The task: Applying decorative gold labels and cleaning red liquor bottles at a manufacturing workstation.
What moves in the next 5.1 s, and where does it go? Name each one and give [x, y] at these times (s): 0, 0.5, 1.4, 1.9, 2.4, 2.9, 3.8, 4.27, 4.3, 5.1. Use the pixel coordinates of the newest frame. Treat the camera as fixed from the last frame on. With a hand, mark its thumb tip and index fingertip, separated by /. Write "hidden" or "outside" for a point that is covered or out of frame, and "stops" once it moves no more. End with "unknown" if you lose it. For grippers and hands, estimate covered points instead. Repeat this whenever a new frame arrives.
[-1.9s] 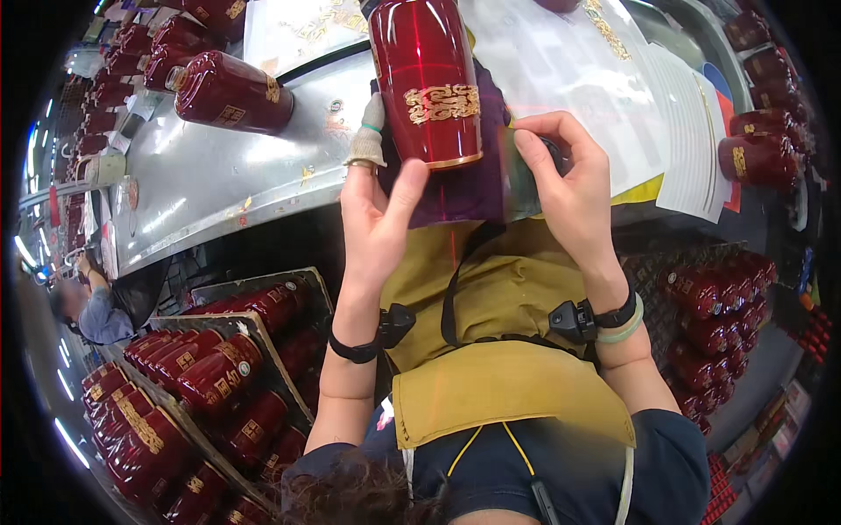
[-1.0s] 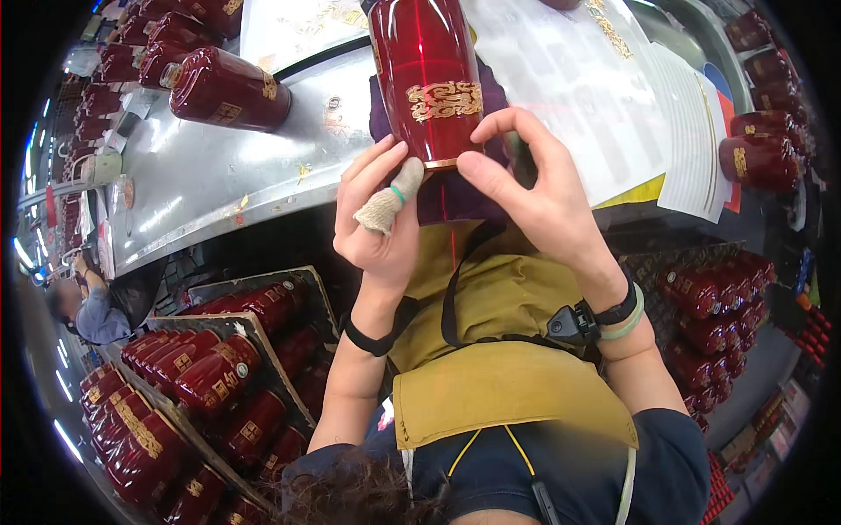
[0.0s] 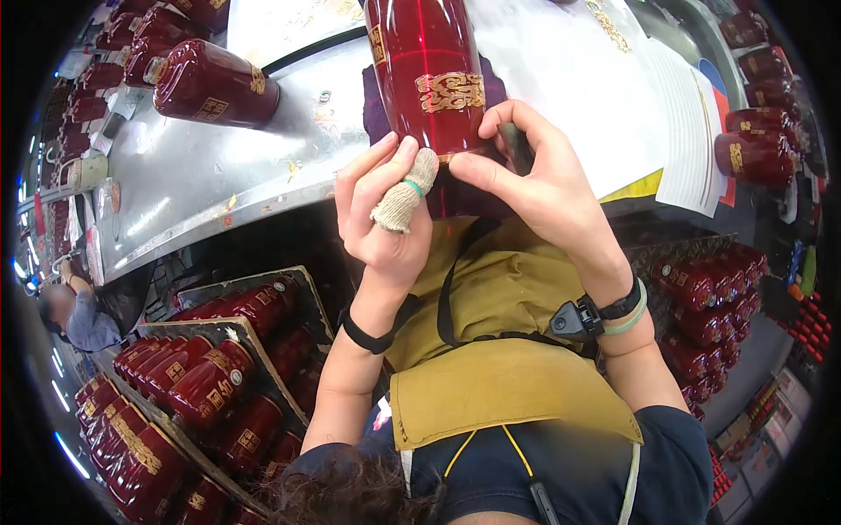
red liquor bottle with gold decoration: [428, 72] [428, 72] [429, 74] [428, 63] [422, 67] [415, 67] [478, 186] [661, 322] [661, 338] [617, 456]
dark flat scraper card: [515, 147] [474, 171] [514, 162] [476, 173] [499, 174] [503, 168] [631, 115] hidden hidden hidden
left hand: [419, 161]/[418, 148] [423, 160]/[414, 145] [435, 169]/[413, 145] [423, 156]/[411, 102] [431, 147]/[416, 94] [410, 158]/[374, 100] [418, 117]/[429, 78] [621, 307]/[681, 211] [630, 303]/[688, 208] [631, 232]/[663, 206]
right hand: [458, 162]/[482, 140] [474, 147]/[477, 129] [520, 124]/[522, 113] [456, 152]/[465, 139] [495, 144]/[505, 133] [502, 139]/[509, 135] [614, 104]/[618, 86] [685, 326]/[682, 320] [688, 338]/[684, 334] [625, 468]/[619, 471]

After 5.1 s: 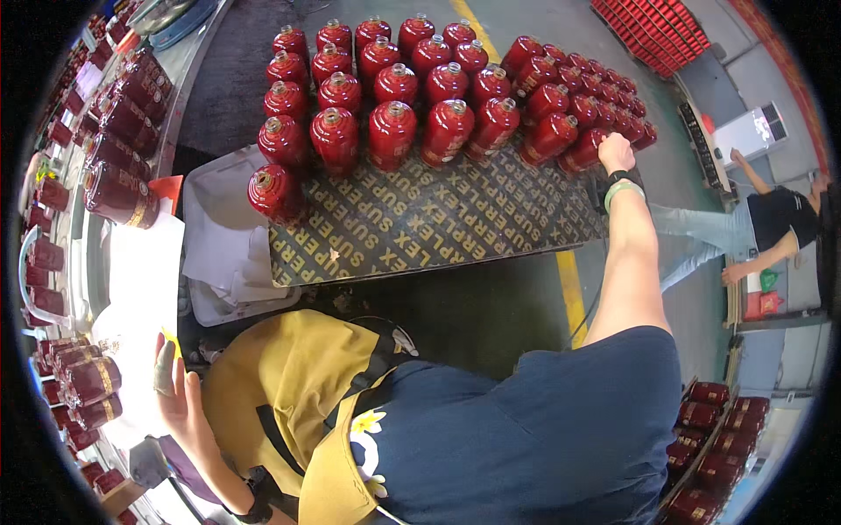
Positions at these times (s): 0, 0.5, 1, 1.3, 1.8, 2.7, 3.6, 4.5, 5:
dark flat scraper card: hidden hidden [138, 299] [138, 352] [154, 469] hidden hidden hidden hidden
red liquor bottle with gold decoration: outside outside outside outside hidden [169, 469] [167, 464] [175, 468] [170, 471]
right hand: [602, 136]/[608, 142] [529, 36]/[535, 24] [131, 297]/[121, 311] [137, 351]/[129, 361] [189, 490]/[146, 480] [192, 434]/[162, 422] [149, 217]/[146, 212] [165, 241]/[147, 232] [152, 273]/[132, 274]

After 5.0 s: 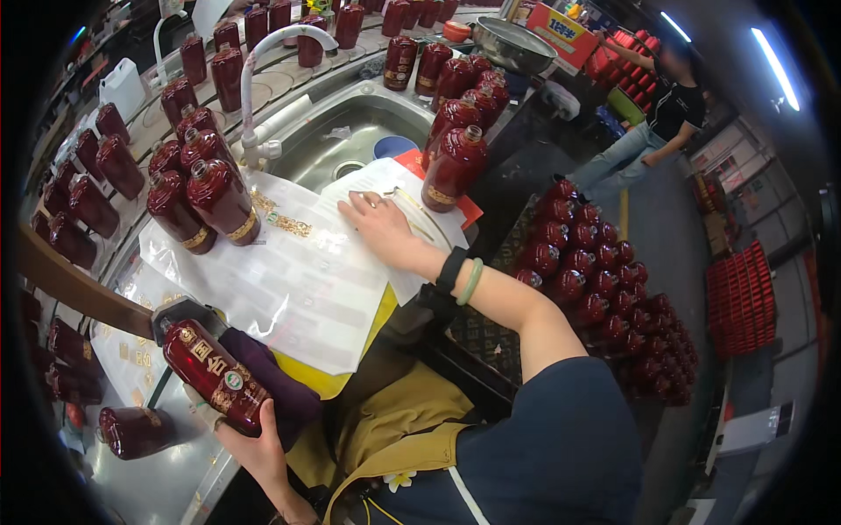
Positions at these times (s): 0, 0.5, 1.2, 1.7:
thin gold label strip: hidden [344, 179] [339, 137] [261, 311]
left hand: [261, 401]/[209, 389] [264, 401]/[208, 388] [256, 396]/[212, 389] [261, 351]/[230, 323]
right hand: [363, 226]/[343, 203] [363, 170]/[352, 162] [328, 174]/[327, 175] [282, 320]/[270, 320]

